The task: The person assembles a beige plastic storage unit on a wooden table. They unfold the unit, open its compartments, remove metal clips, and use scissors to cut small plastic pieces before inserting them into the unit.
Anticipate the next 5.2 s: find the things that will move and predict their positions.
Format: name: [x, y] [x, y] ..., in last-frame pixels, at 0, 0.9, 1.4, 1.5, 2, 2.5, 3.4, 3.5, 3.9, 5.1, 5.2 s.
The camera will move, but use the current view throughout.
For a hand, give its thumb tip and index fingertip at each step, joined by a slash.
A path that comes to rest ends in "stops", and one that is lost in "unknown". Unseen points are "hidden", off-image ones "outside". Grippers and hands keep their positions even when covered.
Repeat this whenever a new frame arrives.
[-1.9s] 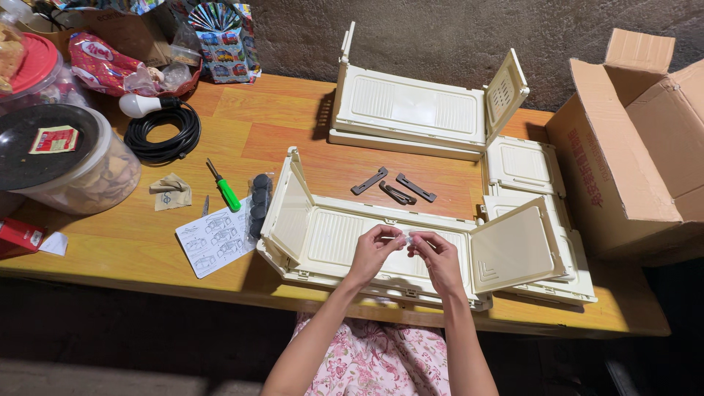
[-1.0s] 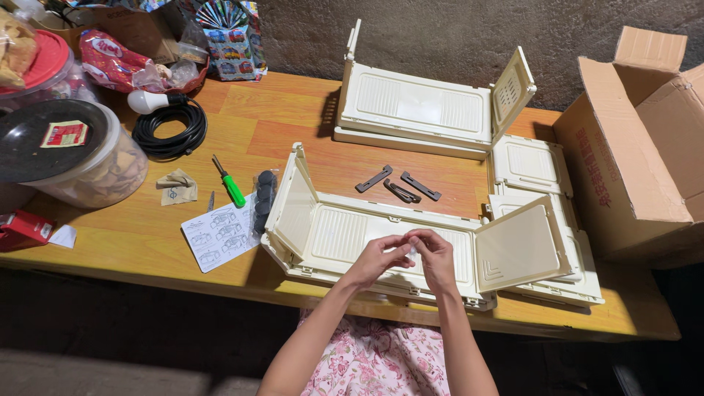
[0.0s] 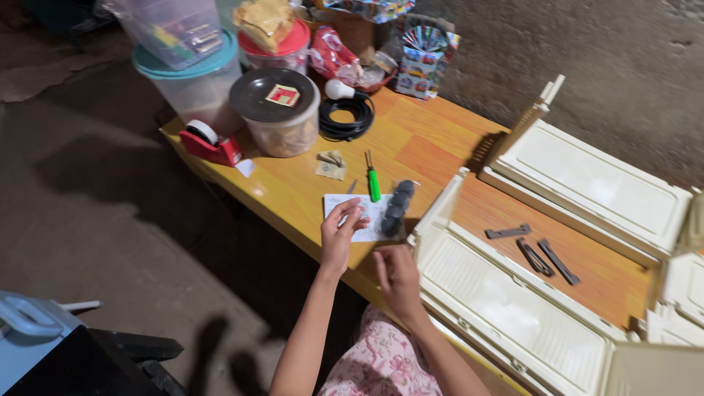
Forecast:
yellow-handled scissors: [351, 187] [340, 190] [336, 180] [335, 175] [402, 197] [548, 283] [528, 259] [511, 235] [467, 244] [554, 320] [555, 320]
small clear plastic packet: [361, 218] [323, 211] [318, 201] [317, 198] [376, 191] [467, 257] [493, 252] [497, 247] [455, 218] [524, 281] [524, 284]
left hand: [355, 210]/[360, 201] [319, 210]/[324, 209] [312, 197]/[316, 195] [310, 192]/[316, 189] [374, 197]/[378, 175] [472, 266]/[476, 250] [498, 261]/[500, 243] [498, 255]/[500, 234] [463, 224]/[462, 210] [521, 286]/[524, 274] [521, 290]/[525, 277]
right hand: [378, 258]/[381, 254] [335, 197]/[352, 200] [333, 194]/[349, 190] [333, 188]/[348, 184] [404, 219]/[411, 200] [519, 293]/[528, 284] [523, 263]/[508, 263] [499, 241]/[476, 230] [459, 236]/[440, 229] [509, 338]/[532, 347] [509, 338]/[531, 346]

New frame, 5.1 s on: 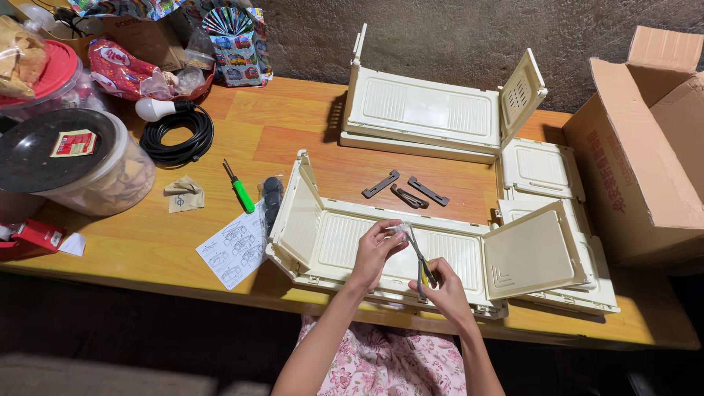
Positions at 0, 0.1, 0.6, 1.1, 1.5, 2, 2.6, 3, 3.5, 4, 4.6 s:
yellow-handled scissors: [421, 261] [422, 261] [425, 272] [426, 274] [420, 270] [413, 262] [425, 245] stops
small clear plastic packet: [401, 229] [402, 231] [401, 234] [404, 238] [405, 246] [397, 253] [379, 245] [380, 244] [370, 227] [390, 241] [398, 240]
left hand: [400, 235]/[400, 222] [401, 238]/[402, 224] [402, 240]/[403, 227] [406, 245]/[407, 231] [405, 250]/[406, 238] [396, 255]/[397, 246] [379, 250]/[377, 238] [377, 247]/[375, 235] [361, 229]/[363, 221] [383, 240]/[386, 231] [394, 242]/[396, 241]
right hand: [410, 283]/[430, 280] [410, 283]/[429, 279] [412, 280]/[429, 285] [411, 278]/[427, 284] [411, 279]/[425, 286] [407, 279]/[420, 288] [433, 266]/[443, 261] [396, 259]/[400, 257] [370, 287]/[370, 288] [405, 244]/[404, 239] [400, 246]/[403, 240]

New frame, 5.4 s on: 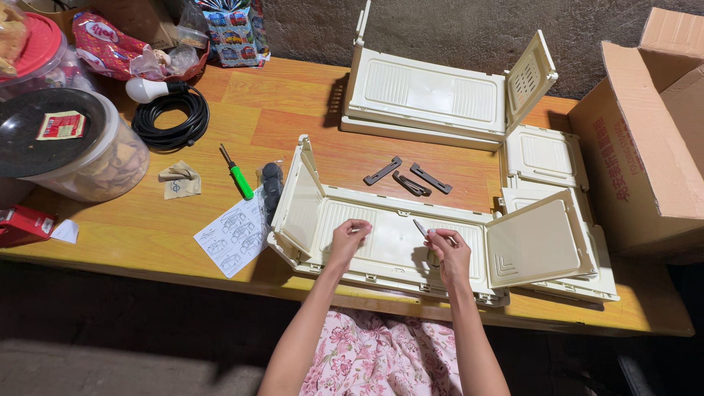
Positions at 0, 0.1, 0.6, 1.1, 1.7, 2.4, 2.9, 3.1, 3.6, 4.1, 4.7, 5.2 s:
yellow-handled scissors: [426, 236] [426, 236] [426, 236] [426, 236] [426, 236] [426, 236] [426, 236] [426, 236] [426, 236] [426, 236] [444, 219] [453, 175]
small clear plastic packet: [356, 230] [355, 227] [356, 225] [358, 224] [396, 229] [393, 232] [393, 223] [391, 209] [351, 159] stops
small round metal piece: [428, 234] [428, 235] [408, 246] [405, 246] [399, 235] hidden hidden hidden hidden hidden [397, 179] [397, 179]
left hand: [369, 229]/[368, 226] [368, 226]/[365, 221] [361, 228]/[361, 220] [362, 230]/[363, 219] [392, 235]/[389, 218] [393, 233]/[392, 229] [389, 222]/[387, 217] [389, 204]/[390, 201] [355, 158]/[355, 153] [352, 161]/[328, 150] [395, 213]/[393, 196] [392, 205]/[389, 194]
right hand: [433, 234]/[436, 231] [431, 236]/[433, 232] [411, 242]/[410, 239] [409, 241]/[407, 234] [403, 234]/[400, 230] [404, 232]/[393, 228] [399, 218]/[387, 216] [400, 204]/[389, 205] [397, 185]/[388, 182] [411, 187]/[406, 178] [434, 218]/[442, 214] [455, 181]/[462, 177]

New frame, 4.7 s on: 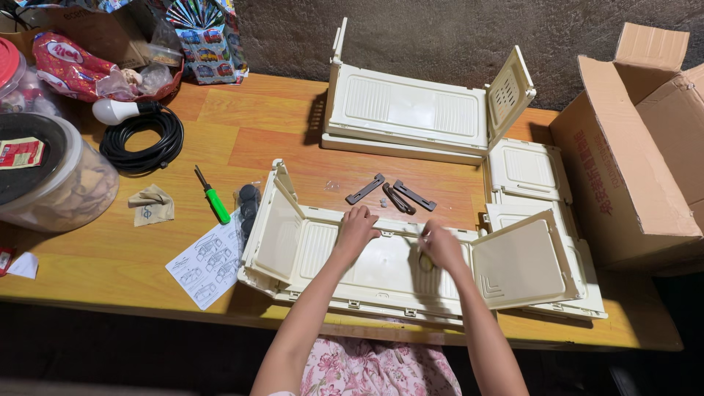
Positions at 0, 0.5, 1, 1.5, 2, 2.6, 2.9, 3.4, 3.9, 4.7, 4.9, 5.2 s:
yellow-handled scissors: [424, 253] [435, 197] [444, 207] stops
small round metal piece: [383, 201] [383, 201] [383, 201] [387, 207] [392, 212] [399, 220] [403, 221] [404, 216] [393, 209] [406, 222] [408, 227] [405, 236]
left hand: [379, 236]/[377, 219] [376, 228]/[372, 217] [380, 231]/[377, 219] [379, 232]/[377, 219] [380, 230]/[379, 220] [398, 224]/[399, 218] [399, 224]/[402, 218] [388, 217]/[393, 211] [375, 209]/[379, 206] [382, 229]/[383, 217] [376, 233]/[377, 222] [384, 223]/[383, 212]
right hand: [419, 239]/[427, 235] [439, 199]/[446, 195] [393, 199]/[393, 196] [376, 201]/[381, 199] [395, 215]/[394, 209] [404, 226]/[403, 219] [410, 226]/[409, 219] [412, 218]/[409, 211] [396, 211]/[394, 208] [405, 224]/[406, 223] [409, 231]/[409, 230] [406, 239]/[405, 236]

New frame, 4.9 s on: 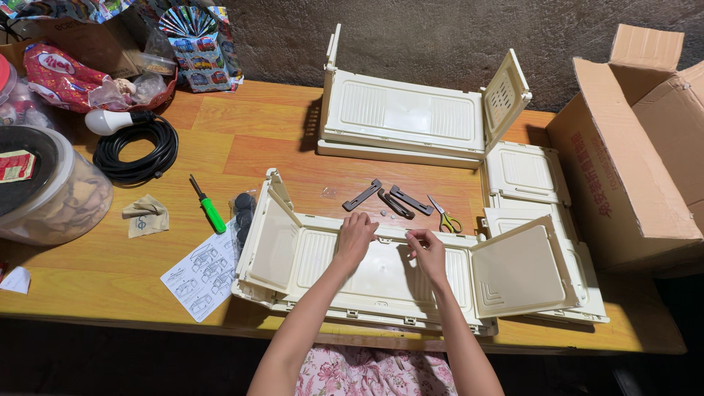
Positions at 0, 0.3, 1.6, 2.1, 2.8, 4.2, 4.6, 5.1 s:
beige plastic panel with hinged doors: [382, 273] [386, 268] [397, 260] stops
left hand: [376, 239]/[376, 228] [383, 229]/[383, 217] [403, 217]/[417, 201] [395, 213]/[410, 198] [395, 214]/[407, 199] [397, 216]/[406, 201] stops
right hand: [409, 236]/[409, 235] [406, 244]/[405, 241] [418, 227]/[419, 225] [418, 228]/[412, 224] [414, 227]/[411, 225] [413, 225]/[414, 224] [409, 224]/[408, 224] [407, 221]/[420, 225]

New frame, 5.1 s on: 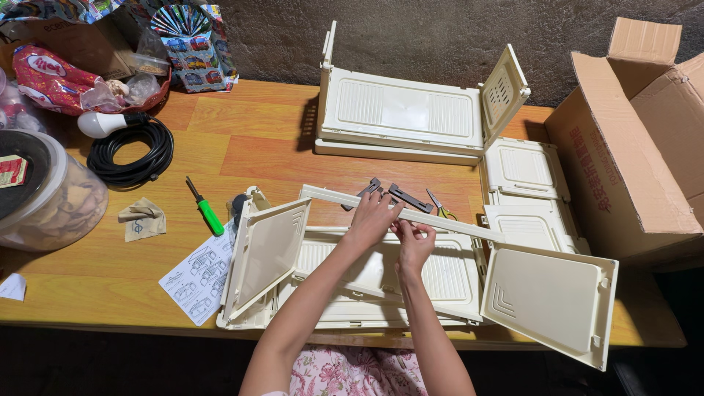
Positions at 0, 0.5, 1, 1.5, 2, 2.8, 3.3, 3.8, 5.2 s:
beige plastic panel with hinged doors: [392, 262] [390, 263] [387, 269] [381, 273] [380, 273] [390, 268] [386, 268] stops
small round metal piece: hidden hidden hidden [383, 210] [383, 210] [402, 242] [396, 236] [395, 233] [388, 231]
left hand: [390, 219]/[401, 201] [384, 220]/[398, 204] [381, 227]/[389, 212] [373, 237]/[374, 223] [374, 238]/[374, 226] [395, 226]/[399, 214] [394, 226]/[398, 214] [393, 227]/[397, 215] [385, 225]/[388, 215]
right hand: [405, 221]/[417, 225] [400, 224]/[415, 225] [393, 229]/[389, 231] [394, 208]/[398, 208] [390, 218]/[393, 214] [410, 242]/[409, 236] [402, 236]/[402, 233] [400, 232]/[403, 233] [396, 232]/[391, 231]

